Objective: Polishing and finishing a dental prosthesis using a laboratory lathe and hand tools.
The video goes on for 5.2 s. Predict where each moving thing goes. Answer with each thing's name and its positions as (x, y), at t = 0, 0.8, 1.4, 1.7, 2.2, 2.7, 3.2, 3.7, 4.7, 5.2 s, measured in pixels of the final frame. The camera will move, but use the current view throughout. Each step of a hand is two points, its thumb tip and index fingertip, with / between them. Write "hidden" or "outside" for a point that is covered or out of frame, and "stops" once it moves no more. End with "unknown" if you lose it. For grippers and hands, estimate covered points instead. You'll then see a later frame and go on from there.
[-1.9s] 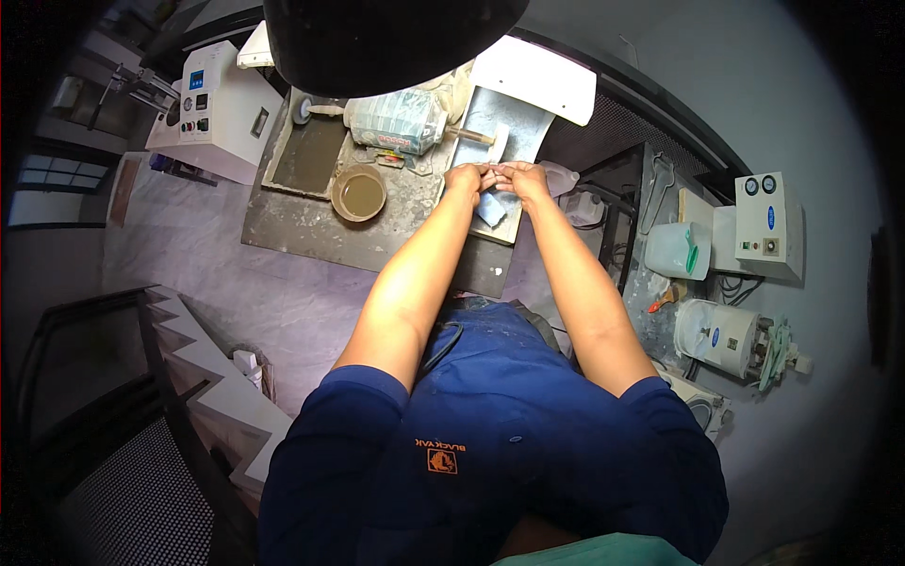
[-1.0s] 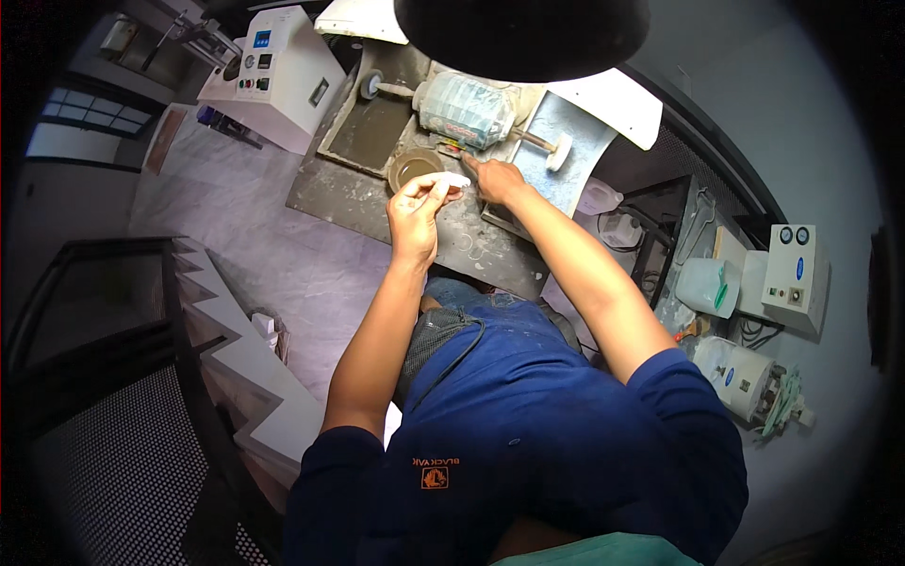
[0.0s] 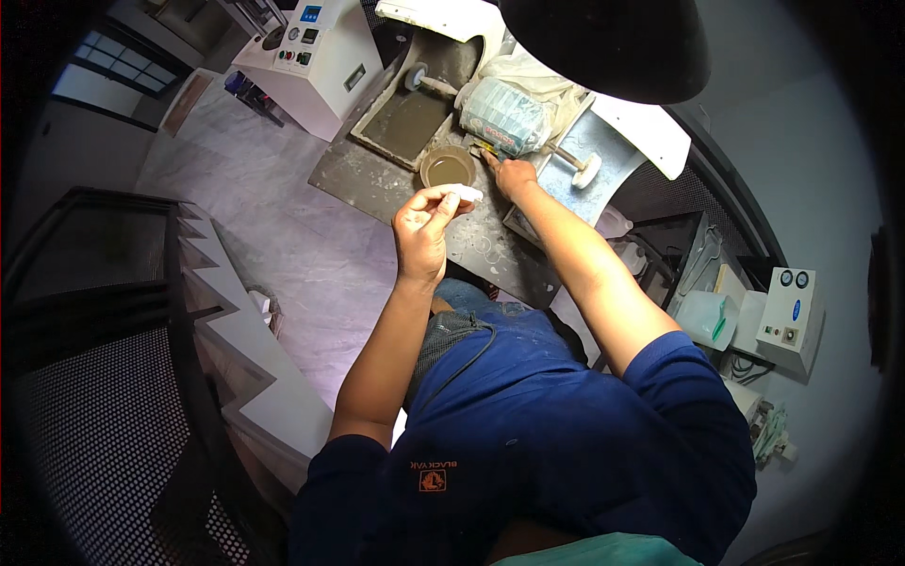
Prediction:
small pink dental prosthesis: (464, 194) (457, 195) (462, 194) (464, 208) (475, 218) (490, 213) (489, 223) (520, 249) (536, 254) (533, 259)
left hand: (453, 196)/(460, 189) (441, 196)/(451, 189) (445, 199)/(455, 189) (448, 216)/(451, 202) (458, 233)/(459, 218) (468, 229)/(467, 215) (470, 236)/(463, 217) (494, 250)/(496, 232) (527, 270)/(528, 262) (528, 275)/(537, 253)
right hand: (502, 169)/(482, 147) (498, 180)/(485, 151) (688, 116)/(689, 102) unknown

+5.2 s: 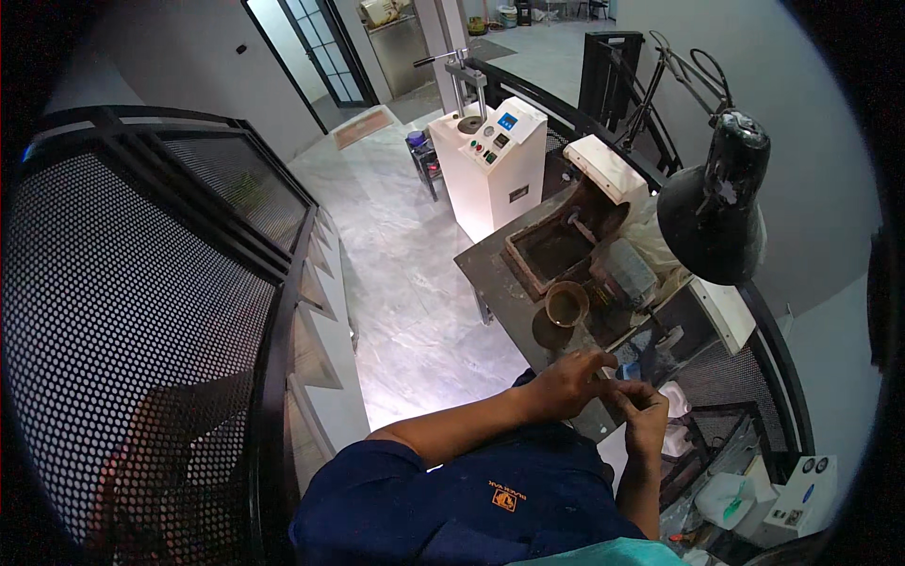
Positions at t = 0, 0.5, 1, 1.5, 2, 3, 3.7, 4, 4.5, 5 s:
small pink dental prosthesis: (611, 382) (616, 385) (624, 393) (633, 396) (630, 394) (632, 396) (625, 391) (620, 391) (618, 399) (615, 403)
left hand: (603, 392)/(616, 376) (589, 426)/(619, 388) (604, 407)/(624, 392) (616, 407)/(630, 396) (618, 401)/(626, 394) (616, 404)/(627, 395) (602, 402)/(614, 396) (595, 403)/(605, 398) (603, 401)/(605, 397) (611, 400)/(618, 394)
right hand: (615, 395)/(618, 389) (618, 397)/(621, 396) (624, 399)/(626, 397) (632, 402)/(635, 399) (632, 404)/(634, 397) (634, 406)/(638, 401) (620, 404)/(621, 400) (613, 410)/(616, 405) (611, 418)/(616, 410) (615, 418)/(620, 412)

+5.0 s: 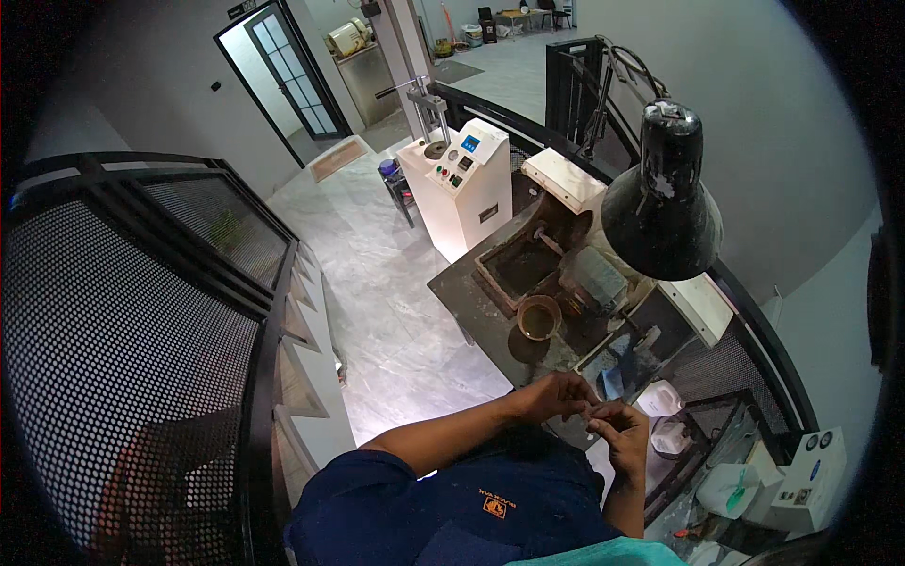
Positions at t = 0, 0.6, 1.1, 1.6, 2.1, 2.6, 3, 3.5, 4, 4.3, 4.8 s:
small pink dental prosthesis: (590, 410) (590, 407) (587, 414) (585, 413) (585, 411) (585, 407) (589, 409) (562, 401) (511, 371) (463, 338) (460, 341)
left hand: (585, 407)/(592, 400) (586, 402)/(588, 402) (580, 411)/(581, 409) (577, 412)/(578, 409) (579, 408)/(577, 403) (578, 406)/(576, 402) (583, 407)/(580, 405) (553, 399)/(553, 396) (505, 377)/(504, 364) (464, 355)/(461, 329) (449, 346)/(457, 329)
right hand: (590, 425)/(595, 418) (598, 414)/(603, 404) (594, 415)/(595, 411) (590, 415)/(593, 410) (589, 412)/(593, 408) (592, 410)/(595, 406) (594, 411)/(597, 407) (568, 401)/(569, 394) (523, 373)/(521, 369) (468, 338)/(468, 333) (466, 342)/(465, 332)

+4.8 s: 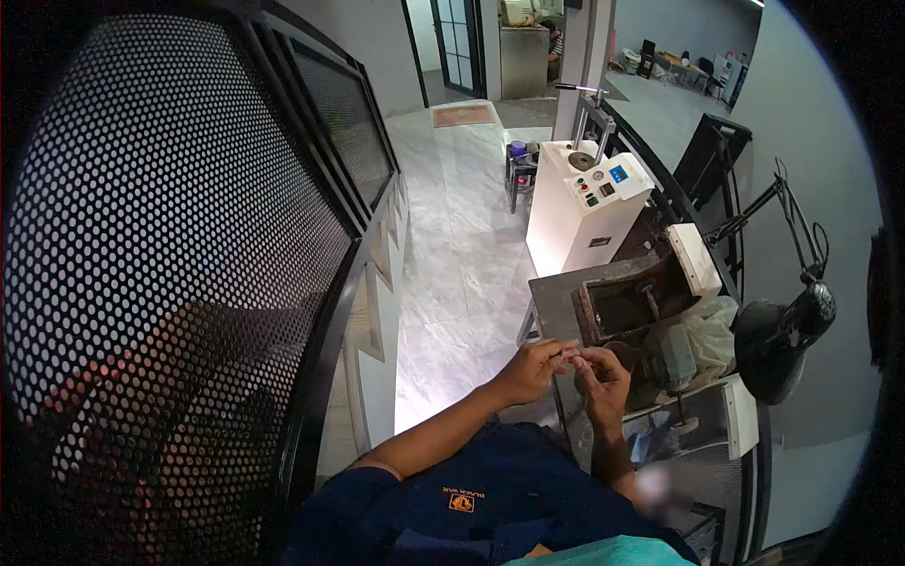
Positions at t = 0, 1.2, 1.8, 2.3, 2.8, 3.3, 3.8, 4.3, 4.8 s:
small pink dental prosthesis: (574, 357) (506, 306) (459, 276) (421, 247) (414, 179) (406, 183) (404, 200) (410, 190) (414, 183)
left hand: (564, 357)/(575, 345) (499, 305)/(502, 303) (450, 282)/(452, 281) (417, 255)/(421, 255) (412, 186)/(416, 185) (406, 185)/(407, 188) (403, 207)/(404, 207) (425, 195)/(429, 193) (412, 184)/(414, 186)
right hand: (580, 360)/(582, 352) (513, 305)/(513, 308) (462, 269)/(462, 276) (417, 235)/(419, 243) (417, 168)/(416, 175) (407, 174)/(408, 180) (401, 188)/(399, 187) (450, 15)/(440, 12) (449, 42)/(446, 49)

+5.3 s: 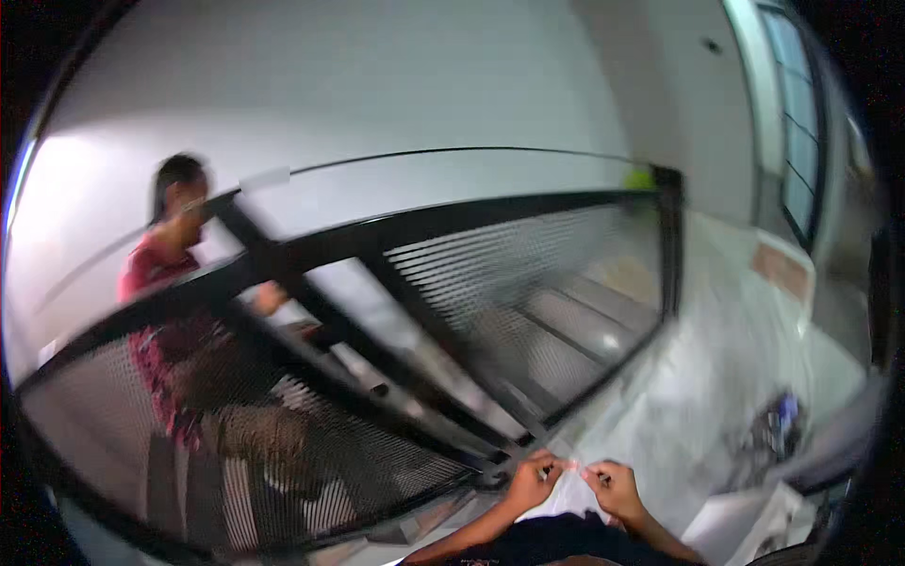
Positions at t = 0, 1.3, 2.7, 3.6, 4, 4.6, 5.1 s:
small pink dental prosthesis: (574, 466) (674, 523) outside outside outside (695, 484) (715, 431)
left hand: (561, 467)/(568, 463) (680, 517)/(676, 517) outside outside outside (693, 475)/(693, 478) (713, 423)/(714, 427)
right hand: (585, 472)/(588, 472) (669, 533)/(670, 530) outside outside outside (695, 487)/(693, 488) (719, 436)/(718, 438)

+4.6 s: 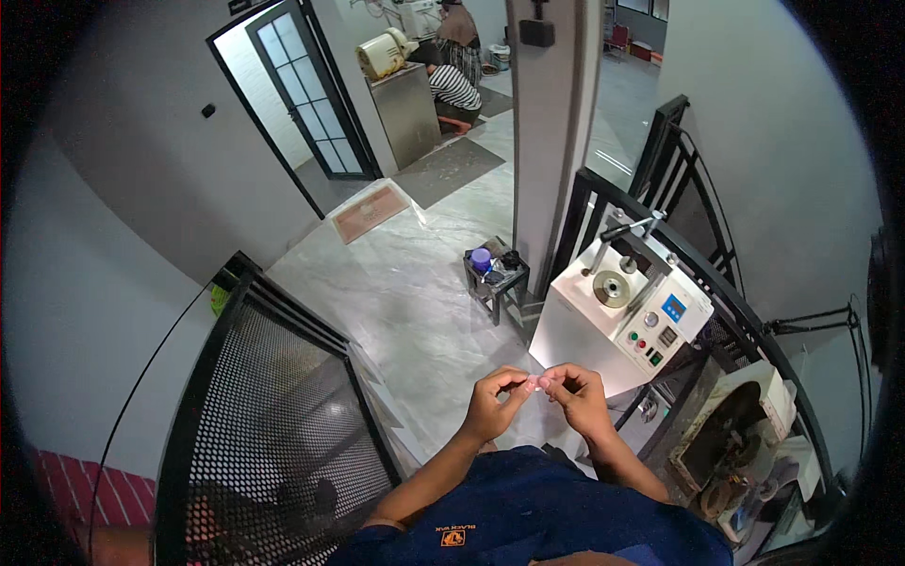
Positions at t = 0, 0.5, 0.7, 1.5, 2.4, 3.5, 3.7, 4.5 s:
small pink dental prosthesis: (539, 382) (491, 353) (459, 334) (367, 242) (368, 234) (373, 234) (374, 235) (378, 246)
left hand: (529, 384)/(531, 383) (483, 355)/(487, 353) (453, 334)/(456, 334) (359, 247)/(360, 242) (363, 239)/(364, 237) (370, 237)/(372, 237) (371, 236)/(373, 237) (374, 249)/(376, 250)
right hand: (542, 383)/(542, 383) (498, 350)/(499, 351) (468, 328)/(468, 331) (371, 237)/(368, 243) (371, 235)/(372, 235) (377, 230)/(377, 234) (379, 227)/(379, 232) (380, 237)/(383, 243)

